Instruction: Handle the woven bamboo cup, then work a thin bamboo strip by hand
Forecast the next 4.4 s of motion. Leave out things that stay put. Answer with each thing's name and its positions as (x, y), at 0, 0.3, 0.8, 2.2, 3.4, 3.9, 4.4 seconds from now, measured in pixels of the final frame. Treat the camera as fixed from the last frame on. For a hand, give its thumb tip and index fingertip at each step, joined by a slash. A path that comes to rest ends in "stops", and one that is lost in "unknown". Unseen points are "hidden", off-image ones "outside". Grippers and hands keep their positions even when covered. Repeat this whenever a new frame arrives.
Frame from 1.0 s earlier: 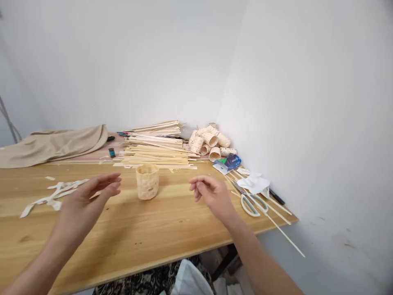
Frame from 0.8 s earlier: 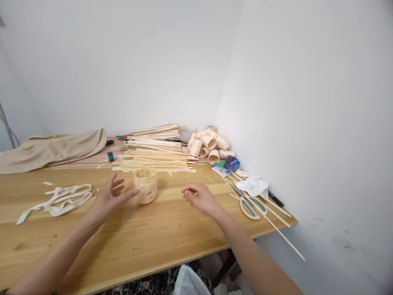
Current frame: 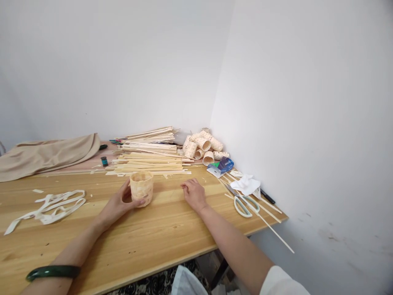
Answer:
right hand: (179, 186)/(180, 187) (180, 185)/(181, 182) stops

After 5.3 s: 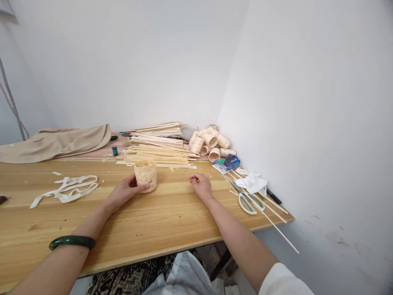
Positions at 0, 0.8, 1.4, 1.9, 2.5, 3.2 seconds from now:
woven bamboo cup: (146, 175) (138, 175) (136, 173) (132, 172) (127, 171) (130, 169)
left hand: (152, 184)/(149, 176) (144, 180)/(143, 170) (148, 180)/(140, 168) unknown

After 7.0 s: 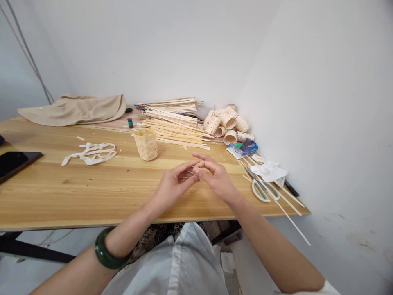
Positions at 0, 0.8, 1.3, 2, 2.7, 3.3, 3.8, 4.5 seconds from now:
left hand: (199, 177)/(199, 161) (202, 173)/(198, 174) (202, 175)/(199, 175) (199, 171)/(200, 166) (187, 181)/(188, 176) (191, 185)/(190, 190) (183, 180)/(185, 179) (189, 179)/(192, 177)
right hand: (194, 169)/(195, 174) (205, 157)/(201, 156) (198, 165)/(196, 166) (229, 143)/(226, 147) (192, 172)/(186, 158) (191, 172)/(184, 164) (200, 175)/(192, 168) (194, 173)/(186, 166)

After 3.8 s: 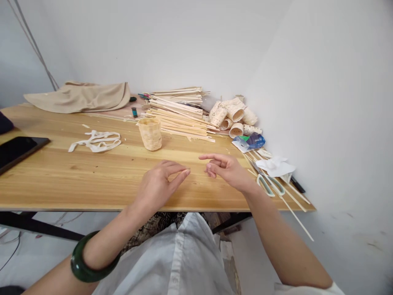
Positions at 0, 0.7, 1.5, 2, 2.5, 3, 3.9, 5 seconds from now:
left hand: (188, 170)/(189, 170) (194, 170)/(197, 168) (193, 172)/(188, 180) (184, 164)/(183, 170) (182, 164)/(180, 169) (177, 163)/(177, 166) (158, 177)/(159, 183) (184, 147)/(180, 151)
right hand: (205, 166)/(197, 159) (200, 164)/(191, 157) (197, 172)/(189, 168) (236, 144)/(230, 140) (182, 164)/(184, 168) (180, 163)/(185, 167) (180, 152)/(184, 155) (186, 144)/(187, 149)

